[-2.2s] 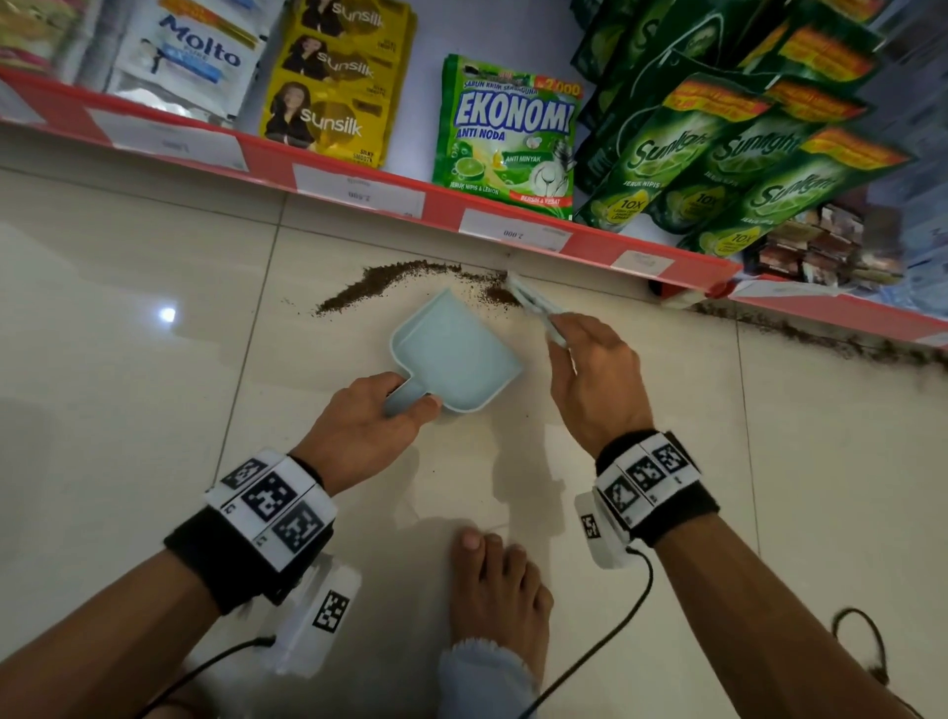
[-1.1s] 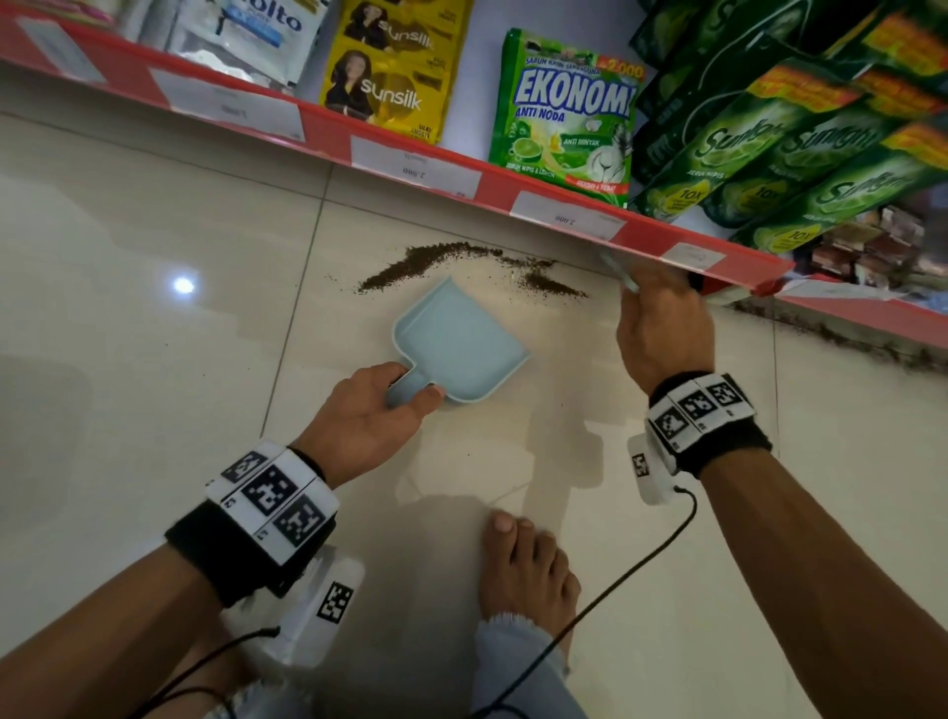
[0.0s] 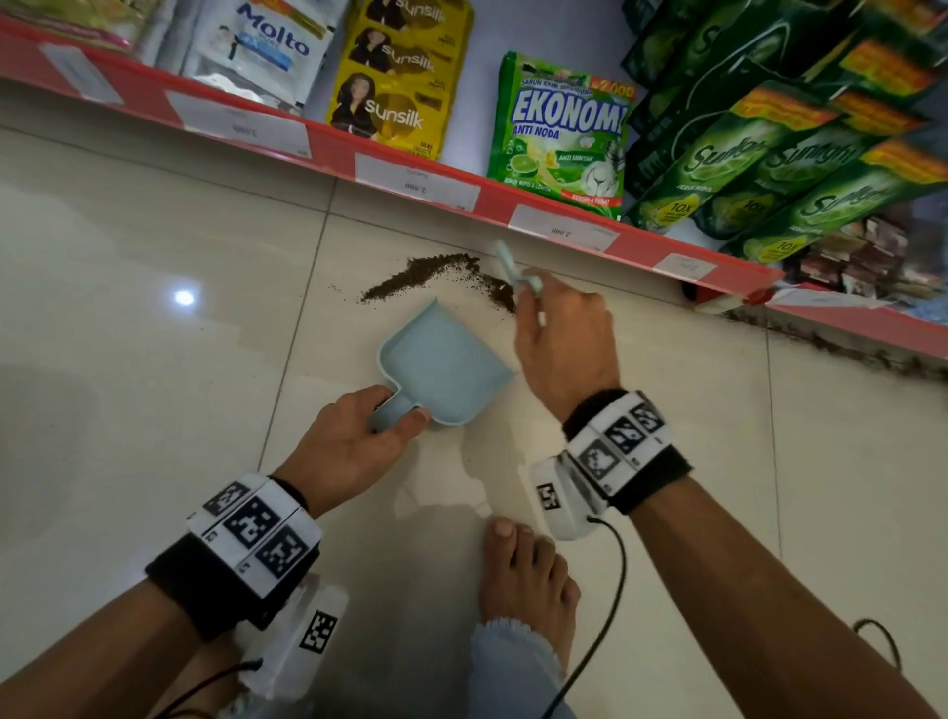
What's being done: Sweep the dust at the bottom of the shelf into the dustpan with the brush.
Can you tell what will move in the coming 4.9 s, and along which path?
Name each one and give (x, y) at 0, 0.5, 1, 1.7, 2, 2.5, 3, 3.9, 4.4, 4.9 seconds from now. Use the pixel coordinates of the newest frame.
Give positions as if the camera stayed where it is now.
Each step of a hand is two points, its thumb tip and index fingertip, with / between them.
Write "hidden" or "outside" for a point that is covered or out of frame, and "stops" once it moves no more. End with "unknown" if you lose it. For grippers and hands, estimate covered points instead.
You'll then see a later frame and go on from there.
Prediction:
light blue dustpan: (441, 365) (440, 364) (429, 364) (423, 368) (412, 369) (384, 372) (347, 390) (314, 410) (331, 398) (395, 361)
small light blue hand brush: (514, 270) (497, 286) (511, 255) (503, 289) (518, 250) (447, 248) (437, 287) (320, 238) (443, 283) (459, 295)
pile of brown dust: (441, 270) (434, 271) (439, 272) (430, 274) (419, 277) (419, 277) (384, 288) (429, 297) (457, 302) (439, 305)
left hand: (426, 403)/(400, 430) (426, 403)/(401, 429) (413, 404)/(387, 429) (409, 409)/(382, 437) (395, 409)/(370, 437) (369, 413)/(339, 447) (334, 439)/(304, 477) (303, 460)/(275, 504) (320, 448)/(286, 492) (381, 406)/(348, 442)
right hand: (526, 286)/(517, 289) (510, 308)/(510, 323) (521, 268)/(518, 252) (504, 303)/(514, 324) (527, 253)/(537, 281) (482, 269)/(474, 268) (487, 289)/(461, 293) (368, 216)/(332, 214) (509, 270)/(477, 263) (502, 307)/(481, 302)

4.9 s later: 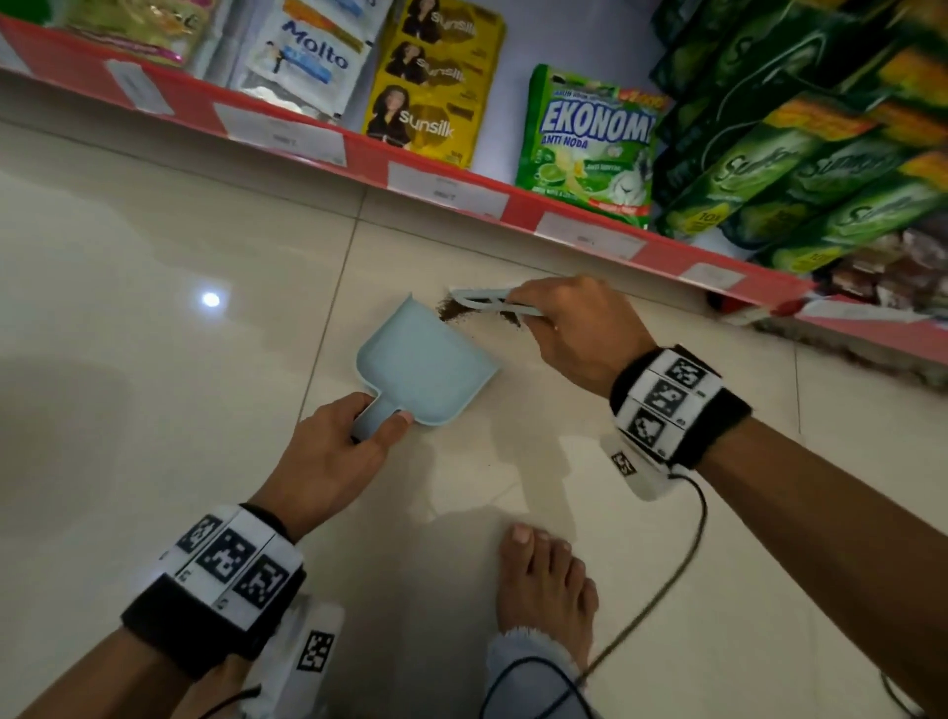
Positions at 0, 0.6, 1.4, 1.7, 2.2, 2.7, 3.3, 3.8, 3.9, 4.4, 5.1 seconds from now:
light blue dustpan: (422, 363) (410, 366) (391, 367) (388, 367) (361, 390) (356, 393) (404, 382) (415, 376) (418, 372) (412, 367) (400, 370)
small light blue hand brush: (486, 301) (493, 310) (526, 295) (511, 284) (471, 277) (489, 306) (490, 306) (526, 273) (512, 268) (506, 286) (555, 274)
left hand: (407, 408)/(375, 441) (395, 412)/(361, 447) (377, 414)/(342, 451) (374, 415)/(338, 452) (341, 438)/(301, 475) (335, 439)/(299, 478) (380, 427)/(348, 456) (390, 418)/(363, 446) (393, 415)/(363, 445) (390, 410)/(360, 438) (377, 414)/(345, 447)
right hand: (528, 313)/(507, 308) (530, 333)/(514, 328) (549, 313)/(540, 311) (527, 306)/(526, 302) (483, 279)/(479, 267) (510, 287)/(515, 284) (507, 283)/(500, 269) (548, 271)/(547, 284) (533, 274)/(527, 283) (527, 286)/(514, 279) (581, 285)/(562, 265)

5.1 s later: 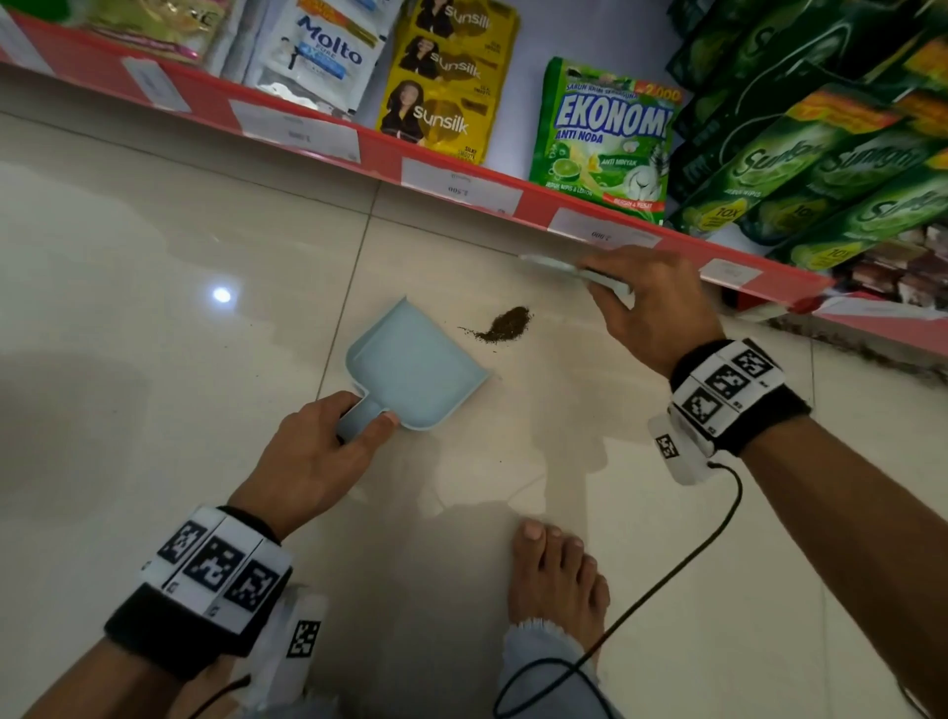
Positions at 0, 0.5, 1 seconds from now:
light blue dustpan: (412, 366) (448, 376) (469, 374)
small light blue hand brush: (567, 270) (529, 312) (515, 329)
left hand: (389, 410)/(357, 443) (432, 414)/(405, 441) (454, 409)/(423, 434)
right hand: (594, 281)/(575, 261) (544, 316)/(535, 321) (535, 332)/(521, 322)

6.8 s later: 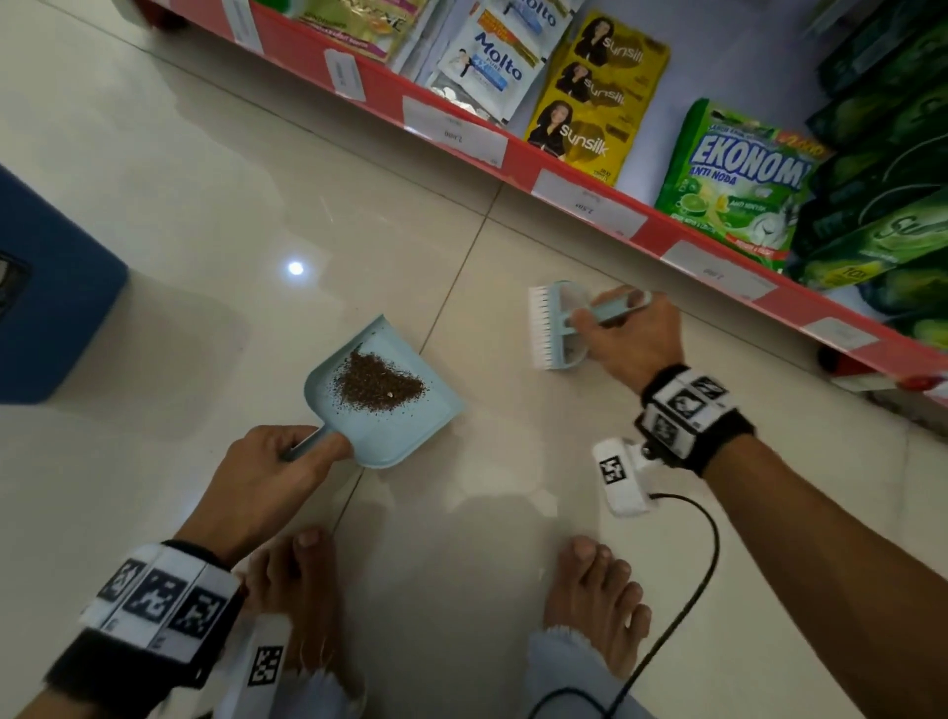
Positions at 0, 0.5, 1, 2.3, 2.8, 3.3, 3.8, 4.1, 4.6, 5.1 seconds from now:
light blue dustpan: (379, 396) (443, 382) (483, 376) (487, 361) (494, 362) (509, 371) (508, 387) (514, 392) (522, 394) (544, 396)
small light blue hand brush: (563, 323) (577, 363) (671, 306) (518, 237) (640, 352) (649, 314) (667, 346) (588, 364) (597, 343) (657, 342)
pile of brown dust: (376, 384) (440, 370) (480, 364) (483, 349) (492, 351) (507, 361) (505, 376) (511, 381) (519, 383) (540, 385)
left hand: (338, 429)/(291, 466) (414, 427)/(365, 447) (448, 411)/(402, 432) (455, 390)/(406, 412) (461, 397)/(418, 413) (476, 407)/(434, 423) (480, 414)/(433, 434) (488, 416)/(445, 443) (498, 416)/(456, 445) (519, 420)/(478, 440)
right hand: (573, 314)/(587, 311) (579, 350)/(590, 339) (683, 310)/(689, 303) (567, 247)/(526, 237) (697, 377)/(661, 346) (675, 353)/(648, 316) (680, 365)/(676, 362) (595, 398)/(596, 382) (645, 387)/(602, 354) (677, 356)/(663, 338)

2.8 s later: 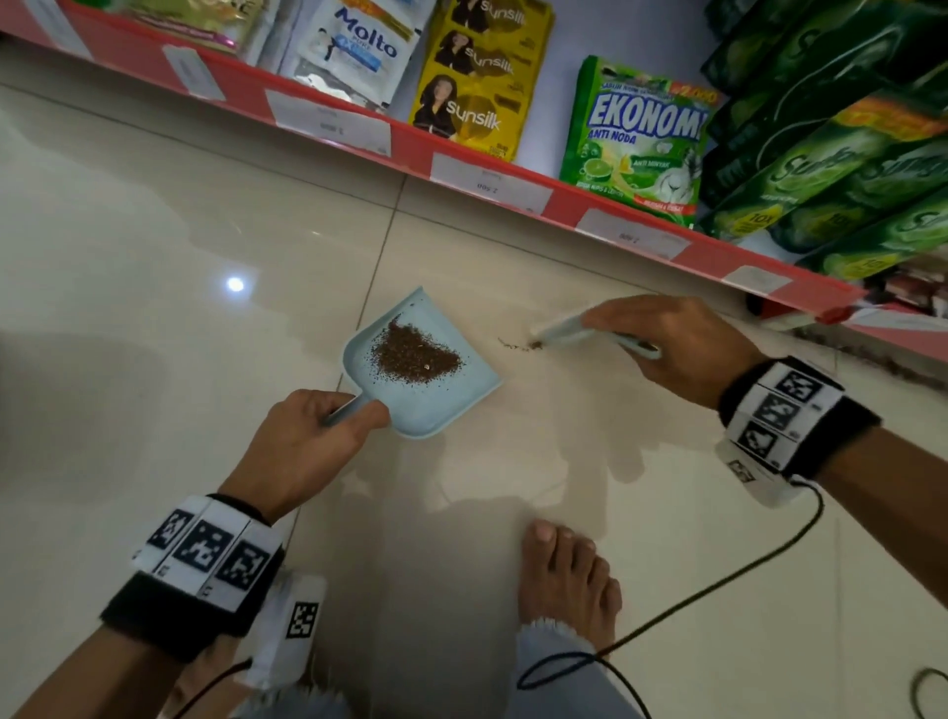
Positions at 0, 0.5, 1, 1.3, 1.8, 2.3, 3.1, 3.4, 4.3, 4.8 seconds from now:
light blue dustpan: (418, 366) (436, 373) (440, 388) (449, 391) (457, 392) (479, 390) (488, 389) (484, 391) (473, 396) (467, 402)
small light blue hand brush: (572, 328) (575, 288) (597, 318) (520, 350) (527, 326) (584, 317) (544, 369) (549, 343) (527, 361) (528, 344)
pile of brown dust: (413, 354) (432, 362) (435, 378) (443, 381) (451, 382) (474, 380) (481, 380) (477, 382) (464, 387) (458, 391)
left hand: (388, 410)/(343, 434) (404, 417)/(364, 442) (415, 421)/(367, 452) (425, 421)/(382, 458) (435, 419)/(394, 458) (458, 419)/(417, 450) (467, 421)/(432, 444) (462, 422)/(427, 445) (450, 428)/(413, 452) (442, 433)/(406, 459)
right hand: (629, 344)/(590, 319) (606, 324)/(575, 289) (611, 335)/(608, 332) (532, 383)/(531, 366) (581, 363)/(534, 336) (606, 328)/(589, 311) (550, 373)/(540, 369) (562, 355)/(551, 341) (532, 363)/(523, 366) (539, 348)/(525, 345)

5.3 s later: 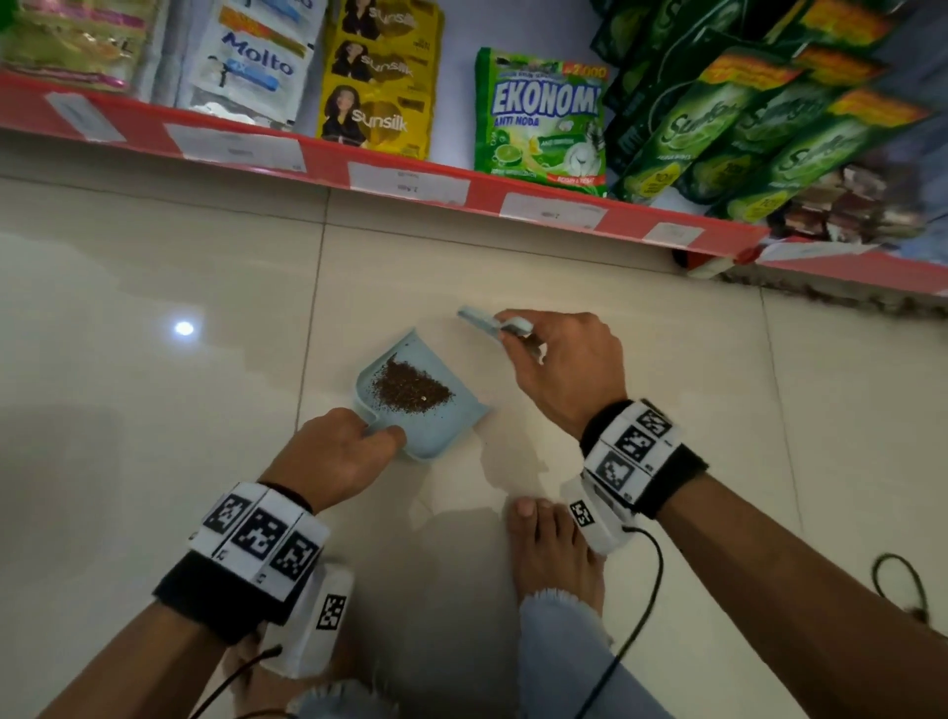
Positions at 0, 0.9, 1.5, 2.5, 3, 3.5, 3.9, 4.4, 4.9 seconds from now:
light blue dustpan: (416, 397) (608, 361) (767, 372) (778, 332) (755, 348) (754, 357) (744, 360) stops
small light blue hand brush: (493, 323) (712, 362) (927, 388) (853, 291) (762, 281) (774, 281) (831, 312) (798, 312) (758, 283)
pile of brown dust: (410, 387) (605, 350) (768, 361) (775, 324) (751, 340) (751, 350) (741, 353) stops
left hand: (398, 425)/(359, 462) (585, 387)/(544, 409) (733, 390)/(717, 399) (754, 354)/(736, 371) (747, 374)/(717, 397) (738, 388)/(721, 408) (726, 391)/(710, 410) stops
right hand: (509, 330)/(499, 322) (738, 357)/(731, 348) outside (877, 319)/(862, 297) (801, 301)/(766, 272) (833, 310)/(794, 274) (870, 328)/(840, 312) (845, 334)/(810, 321) (799, 302)/(767, 281)

